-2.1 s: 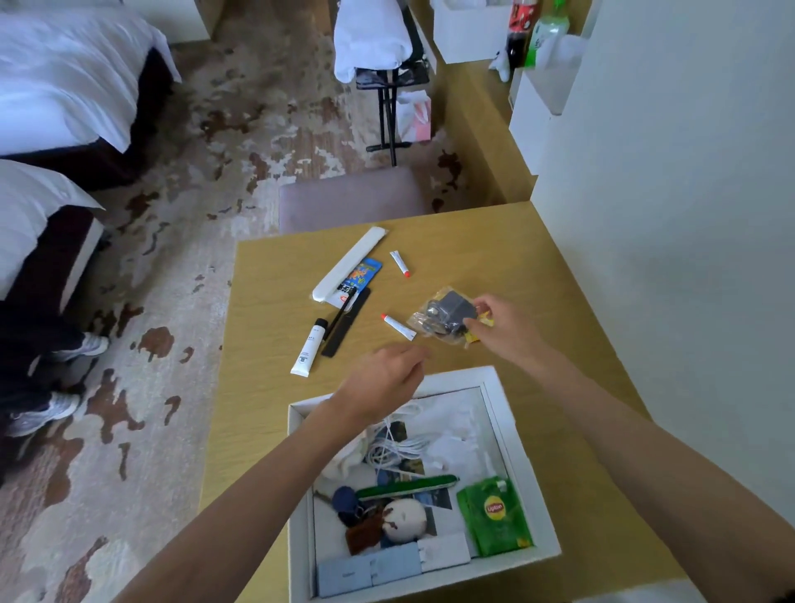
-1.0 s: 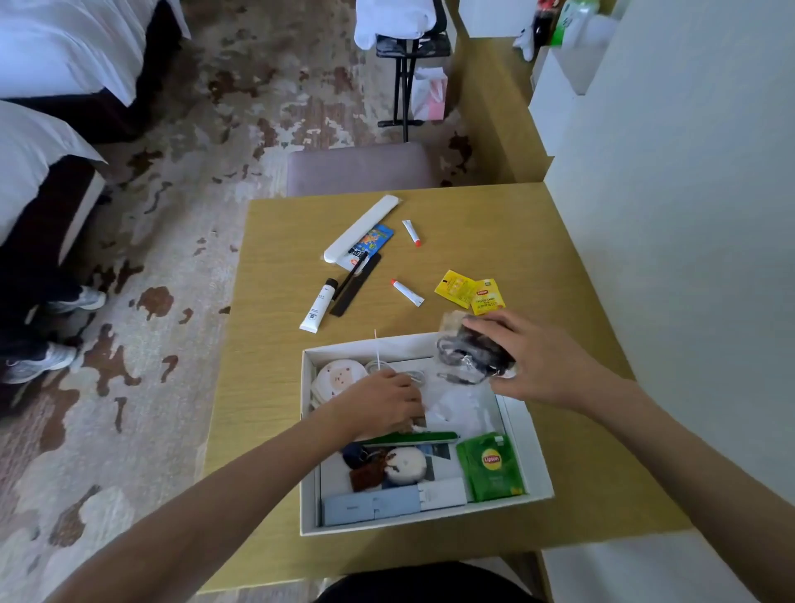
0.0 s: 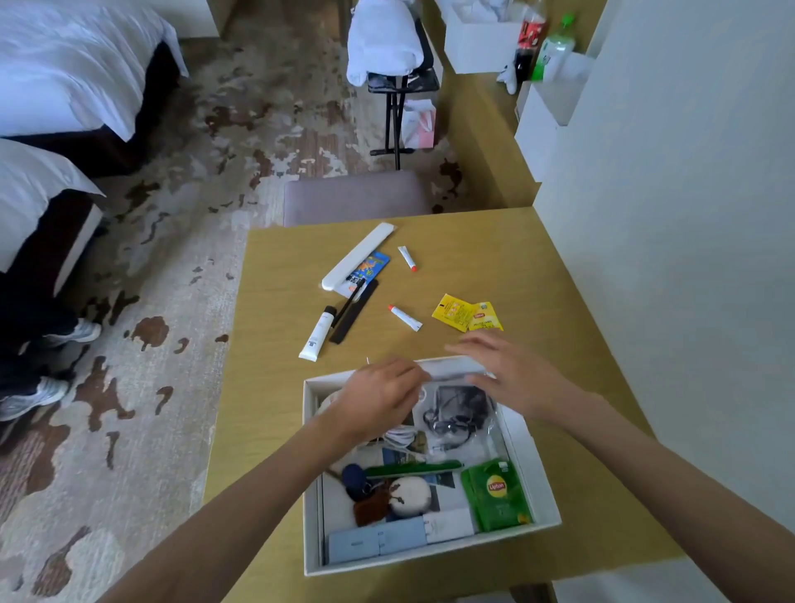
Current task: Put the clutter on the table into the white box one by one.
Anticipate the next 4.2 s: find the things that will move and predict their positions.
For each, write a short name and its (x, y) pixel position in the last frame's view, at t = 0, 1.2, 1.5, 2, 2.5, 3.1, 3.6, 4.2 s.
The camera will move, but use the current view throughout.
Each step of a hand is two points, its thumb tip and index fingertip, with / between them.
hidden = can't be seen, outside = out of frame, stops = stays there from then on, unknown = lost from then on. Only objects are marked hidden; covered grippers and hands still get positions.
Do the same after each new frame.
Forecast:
small toothpaste tube with red cap: (405, 317) (383, 301) (376, 296) (380, 404) (379, 446) (377, 492) stops
small toothpaste tube with red cap: (407, 257) (405, 251) (409, 273) (427, 403) (413, 458) stops
yellow Lipton tea bag: (453, 311) (453, 311) (453, 311) (453, 311) (453, 311) (453, 311) (462, 308) (480, 332)
yellow Lipton tea bag: (483, 317) (483, 317) (483, 317) (483, 317) (483, 317) (483, 317) (485, 315) (506, 344)
left hand: (417, 384)/(423, 378) (373, 290)/(373, 297) (382, 296)/(394, 298) (383, 402)/(386, 401) (389, 483)/(392, 464) (416, 373)/(424, 369) (456, 311)/(462, 304) (452, 308)/(463, 295)
right hand: (468, 373)/(446, 342) (409, 270)/(408, 265) (417, 283)/(416, 276) (429, 414)/(419, 405) (424, 465)/(411, 455) (470, 352)/(463, 349) (482, 344)/(479, 327) (503, 360)/(513, 359)

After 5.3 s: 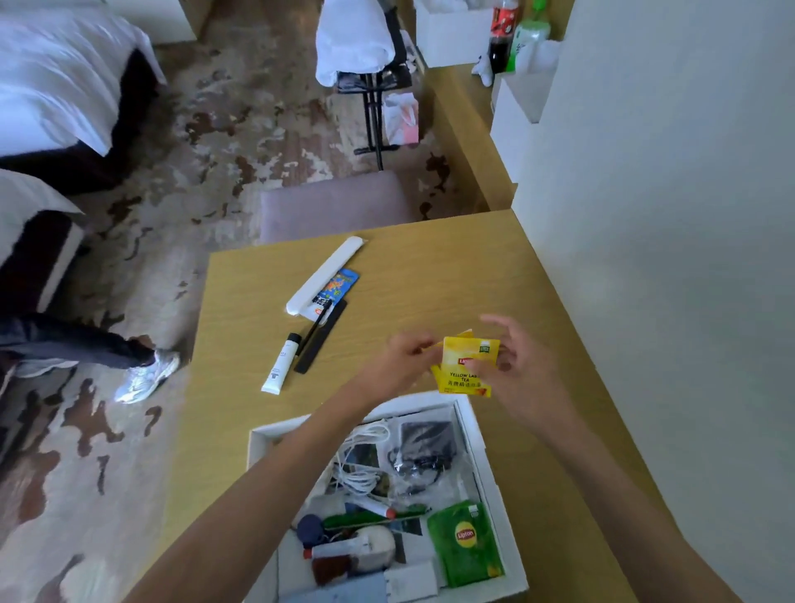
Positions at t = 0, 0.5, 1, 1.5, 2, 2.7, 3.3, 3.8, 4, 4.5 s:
yellow Lipton tea bag: (445, 377) (386, 459) (459, 553) (444, 557) hidden hidden hidden hidden hidden hidden
yellow Lipton tea bag: (470, 366) (419, 450) (474, 539) (466, 545) stops
white tube with black cap: (282, 363) (282, 363) (282, 363) (282, 363) (284, 354) (251, 376) (238, 399) (325, 512) (358, 545) (355, 564)
thin black pen: (314, 327) (314, 327) (314, 327) (314, 327) (314, 327) (316, 322) (336, 359) (363, 409) (387, 459) (346, 520)
left hand: (440, 347)/(440, 361) (400, 442)/(399, 437) (451, 519)/(453, 497) (395, 436)/(406, 419) (281, 373)/(279, 362) (253, 394)/(244, 392) (241, 420)/(233, 419) (309, 535)/(312, 499) (329, 552)/(340, 525) (261, 494)/(273, 476)
right hand: (464, 360)/(477, 319) (406, 452)/(411, 442) (466, 465)/(465, 454) (449, 428)/(441, 412) (334, 371)/(329, 359) (319, 351)/(302, 348) (321, 353)/(320, 351) (342, 414)/(332, 402) (377, 464)/(354, 453) (346, 523)/(323, 512)

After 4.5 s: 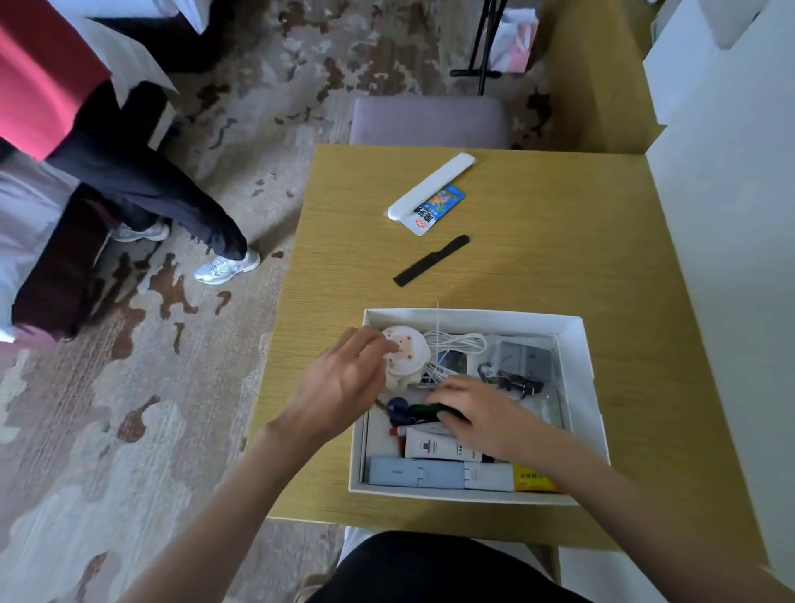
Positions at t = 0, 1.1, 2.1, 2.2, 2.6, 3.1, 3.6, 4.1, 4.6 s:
black comb: (432, 260) (457, 287) (531, 269) (540, 275) (508, 345) (442, 384) stops
blue snack packet: (434, 209) (432, 204) (446, 283) (450, 280) (445, 253) (438, 375) (417, 414) stops
left hand: (381, 361)/(392, 350) (420, 240)/(422, 226) (427, 293)/(432, 259) (433, 281)/(436, 263) (420, 263)/(423, 249) (413, 380)/(420, 359) (410, 366)/(420, 358) (402, 277)/(401, 279) (409, 301)/(407, 310)
right hand: (441, 409)/(420, 395) (447, 292)/(450, 282) (536, 288)/(532, 288) (547, 294)/(543, 292) (518, 360)/(500, 347) (458, 410)/(459, 376) (470, 398)/(460, 385) (436, 269)/(427, 264) (423, 236)/(405, 210)

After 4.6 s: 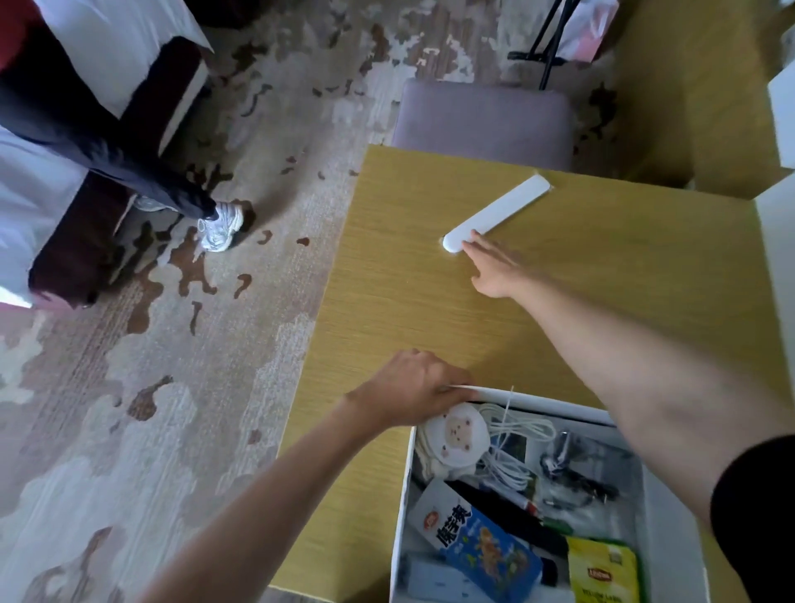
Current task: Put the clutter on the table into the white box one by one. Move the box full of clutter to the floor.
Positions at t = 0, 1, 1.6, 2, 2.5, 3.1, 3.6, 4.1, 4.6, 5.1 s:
white cardboard box: (544, 512) (544, 512) (551, 515) (547, 474) (537, 420) (539, 427) (531, 456) (380, 516) (293, 514) (15, 520)
long flat white case: (496, 213) (523, 262) (597, 316) (672, 428) (532, 478) (319, 351) stops
left hand: (475, 382)/(468, 385) (477, 374)/(477, 376) (480, 371)/(473, 367) (500, 337)/(494, 335) (469, 307)/(458, 306) (434, 393)/(413, 365) (392, 430)/(379, 412) (247, 537)/(246, 521) (165, 552)/(169, 562) outside
right hand: (482, 275)/(464, 241) (521, 292)/(505, 281) (569, 322)/(566, 297) (607, 429)/(603, 375) (469, 492)/(453, 450) (552, 471)/(537, 444) (650, 455)/(649, 477) (498, 484)/(488, 468) (415, 455)/(402, 430) (150, 435)/(155, 421)

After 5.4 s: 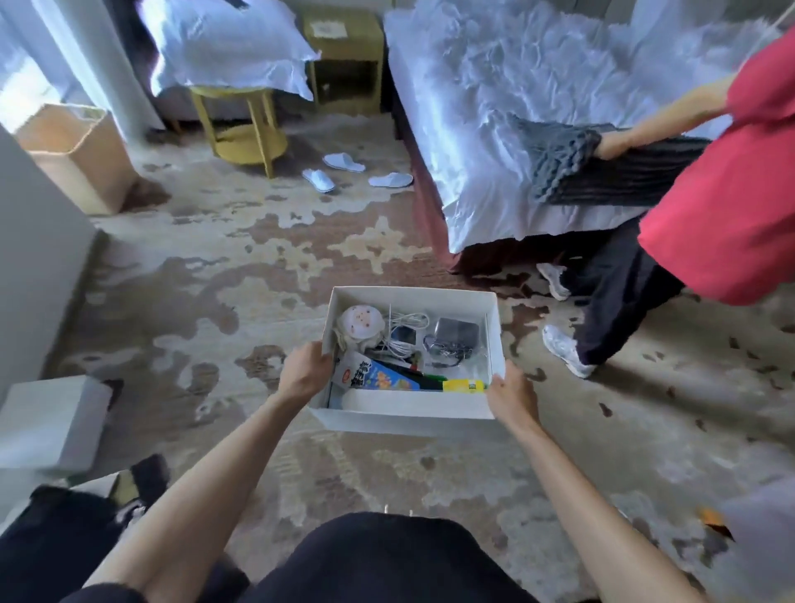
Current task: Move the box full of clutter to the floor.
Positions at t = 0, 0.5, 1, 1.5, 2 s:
white cardboard box: (410, 361) (168, 292) outside outside outside
left hand: (324, 356)/(323, 365) (85, 333)/(99, 357) outside outside outside
right hand: (498, 380)/(501, 364) (250, 261)/(242, 264) (47, 256)/(37, 261) (7, 308)/(4, 308) (18, 362)/(13, 359)

